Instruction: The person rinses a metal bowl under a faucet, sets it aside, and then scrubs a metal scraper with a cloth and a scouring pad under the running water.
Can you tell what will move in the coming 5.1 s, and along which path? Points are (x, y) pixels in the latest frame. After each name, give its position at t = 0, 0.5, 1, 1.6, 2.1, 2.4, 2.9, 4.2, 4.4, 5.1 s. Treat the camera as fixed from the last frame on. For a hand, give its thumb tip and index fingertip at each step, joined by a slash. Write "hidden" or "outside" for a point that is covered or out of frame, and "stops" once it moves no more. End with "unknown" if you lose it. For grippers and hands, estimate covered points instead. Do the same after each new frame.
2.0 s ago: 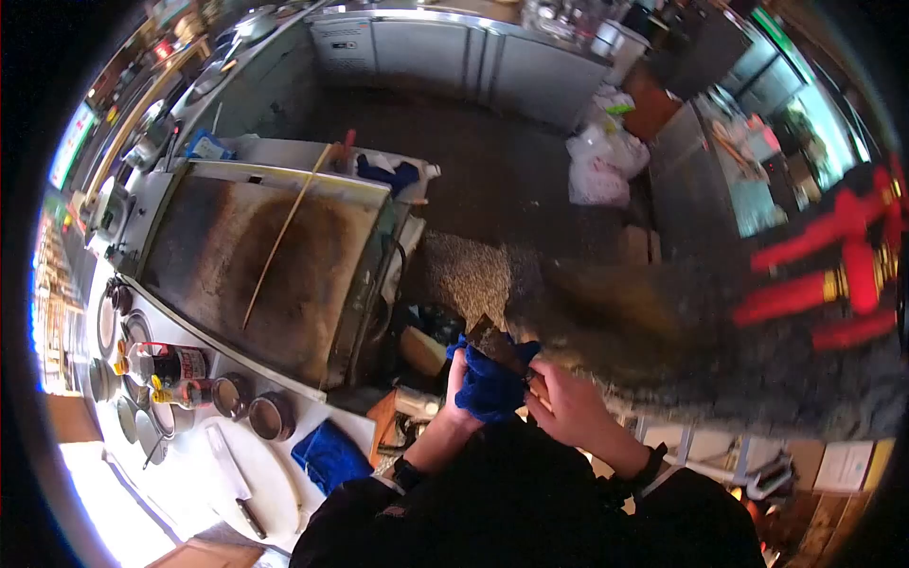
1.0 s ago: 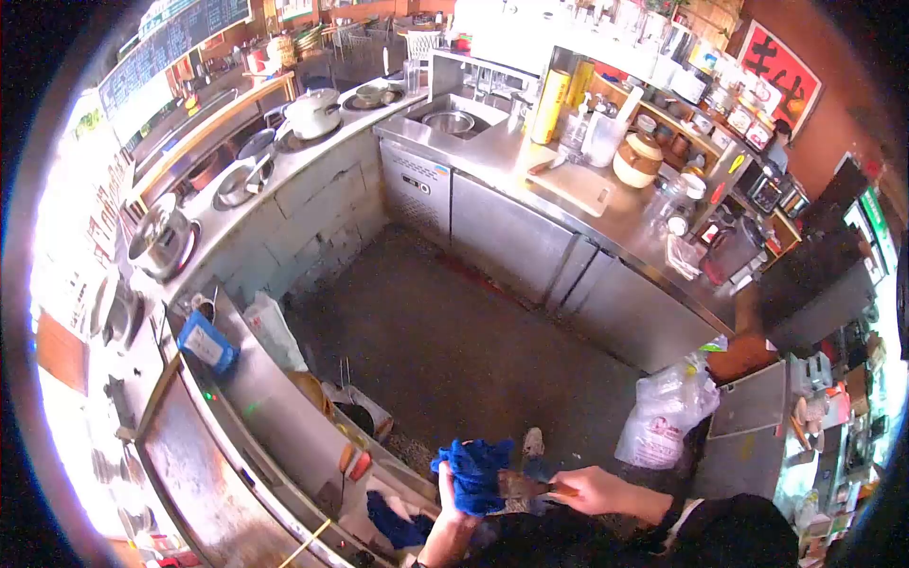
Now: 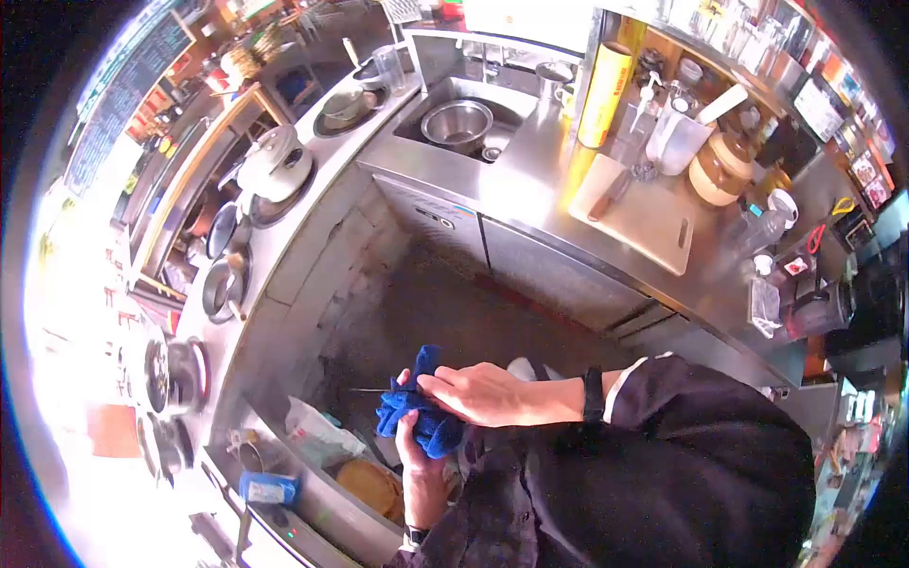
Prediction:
blue cloth: (420, 412) (349, 206) (316, 154) (317, 126) (334, 109) (342, 104) (349, 103) hidden hidden hidden
metal scraper with wooden handle: (402, 390) (351, 189) (319, 153) (322, 125) (340, 107) (349, 102) (356, 101) hidden hidden hidden
stainless steel bowl: (456, 125) (456, 125) (454, 120) (454, 113) (433, 77) (440, 71) (459, 86) (449, 113) stops
left hand: (410, 410)/(406, 376) (342, 195)/(351, 188) (308, 146)/(316, 150) (318, 125)/(325, 120) (335, 106)/(346, 98) (343, 102)/(355, 93) (349, 98)/(363, 92) unknown
right hand: (441, 403)/(429, 384) (372, 195)/(372, 186) (462, 141)/(463, 147) (472, 107)/(478, 112) (459, 75)/(466, 77) (469, 69)/(476, 74) (497, 96)/(496, 105) (491, 81)/(492, 90) (497, 71)/(498, 74) (483, 81)/(481, 83)

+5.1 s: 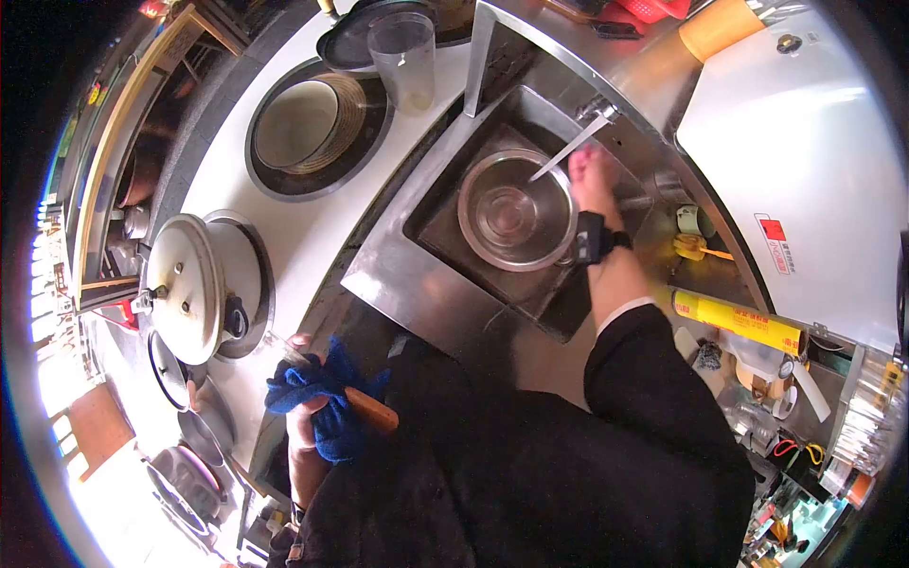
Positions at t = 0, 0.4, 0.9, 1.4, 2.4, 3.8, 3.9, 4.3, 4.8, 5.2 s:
right hand: (593, 145)/(588, 149) (542, 162)/(536, 159) (539, 146)/(538, 146) (536, 159)/(533, 160) (524, 151)/(516, 159) (536, 158)/(538, 155) (536, 164)/(535, 165) (537, 158)/(531, 170) (536, 165)/(528, 186) (580, 218)/(591, 229)

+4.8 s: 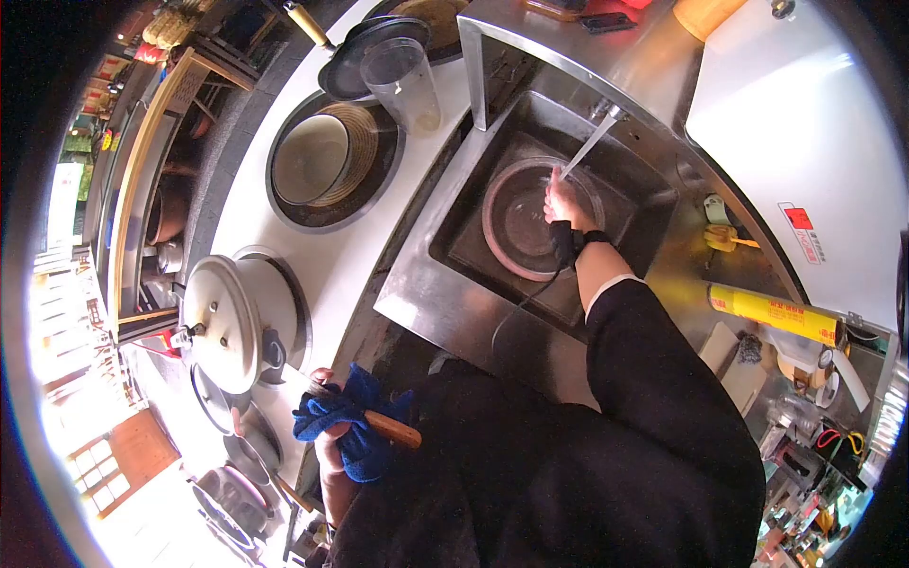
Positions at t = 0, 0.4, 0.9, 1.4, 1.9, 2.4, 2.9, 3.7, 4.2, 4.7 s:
blue cloth: (352, 422) (349, 419) (354, 413) (350, 413) (347, 422) (346, 404) (333, 385) (313, 366) (321, 369) (329, 360)
metal scraper with wooden handle: (355, 409) (351, 407) (357, 403) (351, 403) (346, 410) (349, 391) (342, 373) (322, 356) (330, 360) (338, 354)
stainless steel bowl: (538, 219) (543, 218) (538, 196) (534, 186) (551, 197) (609, 213) (647, 218) (616, 261) (608, 249) (616, 262)
left hand: (347, 423)/(326, 372) (337, 416)/(321, 368) (343, 411)/(327, 363) (340, 420)/(325, 367) (331, 421)/(319, 374) (336, 408)/(332, 358) (323, 397)/(325, 334) (308, 369)/(319, 306) (311, 374)/(327, 308) (317, 366)/(325, 305)
right hand: (555, 170)/(550, 193) (606, 221)/(618, 231) (581, 218)/(601, 213) (548, 149)/(572, 149) (591, 193)/(598, 193) (621, 211)/(632, 192) (655, 226)/(670, 196) (623, 274)/(636, 240) (604, 304)/(607, 263) (602, 313)/(607, 278)

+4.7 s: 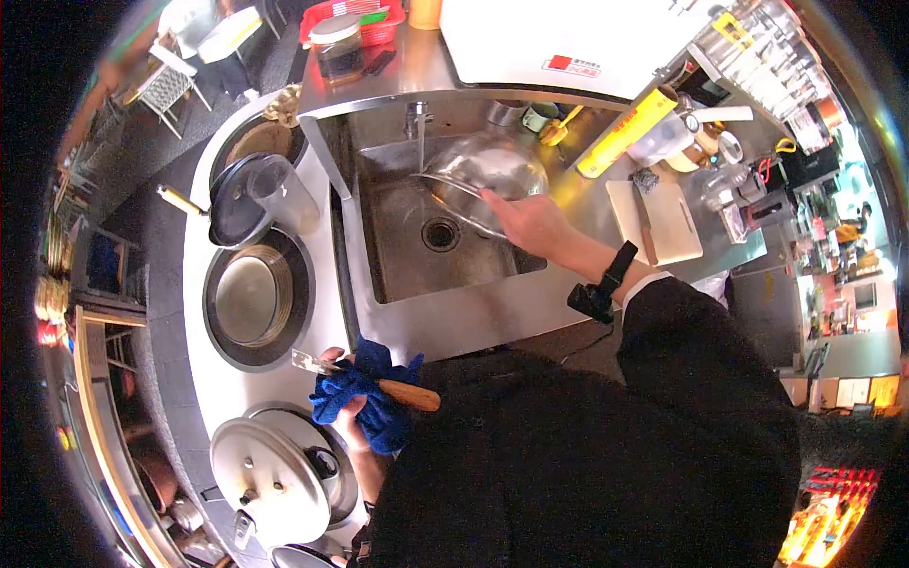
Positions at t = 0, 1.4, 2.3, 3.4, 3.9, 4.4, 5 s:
blue cloth: (365, 395) (410, 324) (403, 322) (473, 290) (474, 286) (431, 247) (424, 222)
metal scraper with wooden handle: (368, 383) (405, 311) (401, 306) (473, 279) (479, 270) (440, 227) (432, 206)
stainless steel bowl: (486, 182) (508, 220) (613, 230) (692, 225) stops
left hand: (360, 401)/(333, 358) (393, 319)/(379, 275) (389, 314)/(376, 273) (471, 278)/(442, 247) (475, 277)/(449, 248) (432, 232)/(427, 230) (408, 208)/(418, 213)
right hand: (505, 215)/(486, 190) (571, 220)/(572, 223) (660, 262)/(659, 261) (716, 261)/(713, 263) (695, 259)/(696, 257) (456, 245)/(455, 240) (439, 220)/(439, 215)

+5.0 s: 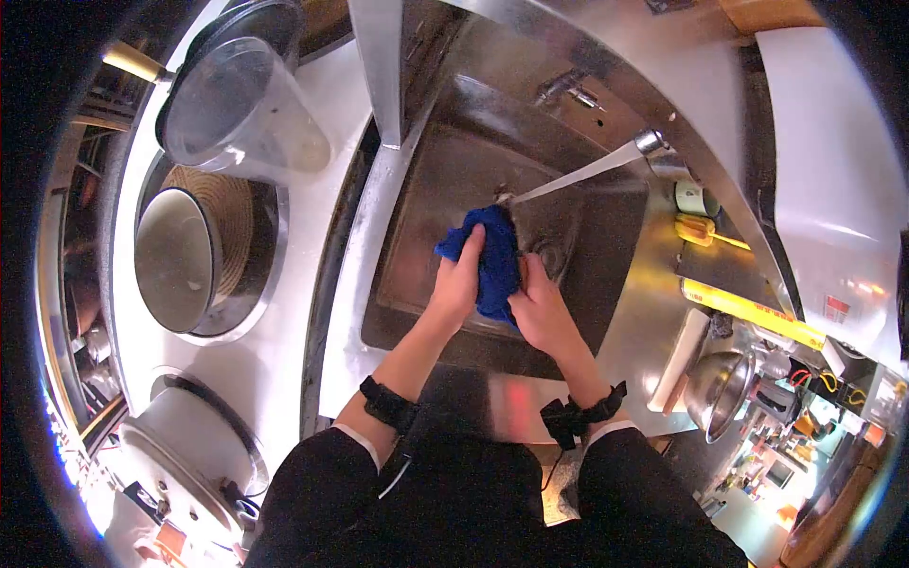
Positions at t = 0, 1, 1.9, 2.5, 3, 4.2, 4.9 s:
blue cloth: (489, 258) (494, 235) (496, 243) (480, 240) (486, 242) stops
left hand: (479, 228)/(486, 230) (476, 202)/(487, 206) (472, 211)/(484, 218) (473, 205)/(490, 213) (486, 210)/(510, 215) (492, 209)/(512, 217) (498, 222)/(511, 220)
right hand: (512, 278)/(516, 266) (524, 258)/(528, 256) (513, 242)/(520, 250) (510, 272)/(517, 280) (515, 264)/(527, 269) (524, 262)/(535, 269) (532, 277)/(541, 288)

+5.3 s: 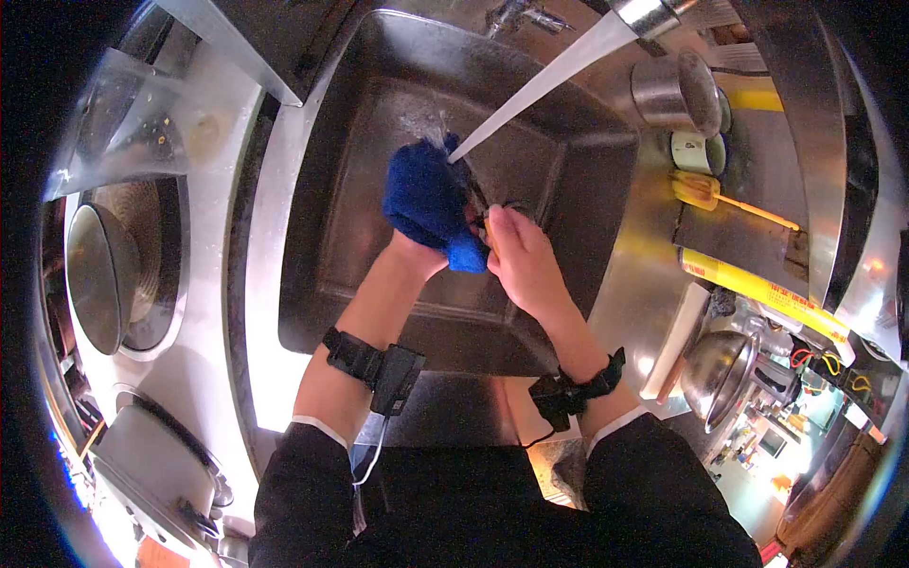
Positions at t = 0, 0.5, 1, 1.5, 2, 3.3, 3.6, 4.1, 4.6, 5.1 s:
metal scraper with wooden handle: (479, 202) (516, 213) (476, 195) (460, 212) (468, 176) (465, 223) (465, 208) (460, 230) (464, 207) (463, 238)
left hand: (437, 166)/(454, 174) (440, 175)/(450, 183) (423, 171)/(450, 181) (403, 158)/(445, 160) (398, 163)/(442, 153) (409, 167)/(441, 175) (416, 169)/(443, 172) (404, 162)/(437, 170) (410, 161)/(443, 172) (419, 171)/(439, 181)
right hand: (497, 212)/(495, 233) (545, 211)/(522, 254) (483, 190)/(471, 207) (460, 228)/(469, 233) (478, 185)/(496, 181) (470, 236)/(483, 246) (468, 225)/(480, 234) (465, 247)/(477, 256) (470, 229)/(485, 242) (474, 253)/(489, 266)

